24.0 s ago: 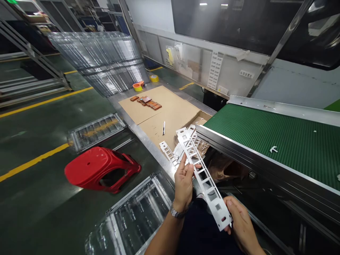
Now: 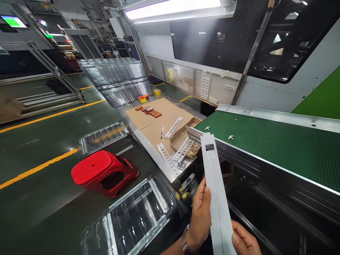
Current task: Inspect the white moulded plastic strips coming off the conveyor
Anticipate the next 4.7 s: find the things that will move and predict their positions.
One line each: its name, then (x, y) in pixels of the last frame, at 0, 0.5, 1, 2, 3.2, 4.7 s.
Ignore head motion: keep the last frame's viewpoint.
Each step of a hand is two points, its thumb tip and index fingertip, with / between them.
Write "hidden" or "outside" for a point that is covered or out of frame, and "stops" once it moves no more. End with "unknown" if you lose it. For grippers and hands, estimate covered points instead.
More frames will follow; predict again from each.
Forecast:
white solid plastic strip with square hole: (218, 196) (217, 197) (204, 193) (203, 188) (210, 187) (208, 189)
left hand: (209, 188)/(208, 176) (205, 182)/(206, 174) (192, 175)/(191, 169) (193, 179)/(190, 170) (200, 171)/(198, 160) (197, 173)/(197, 162)

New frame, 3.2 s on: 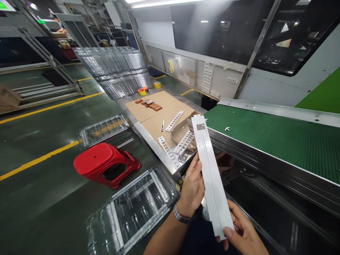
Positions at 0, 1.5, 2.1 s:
right hand: (226, 228)/(219, 200) (223, 234)/(219, 202) (222, 218)/(220, 204)

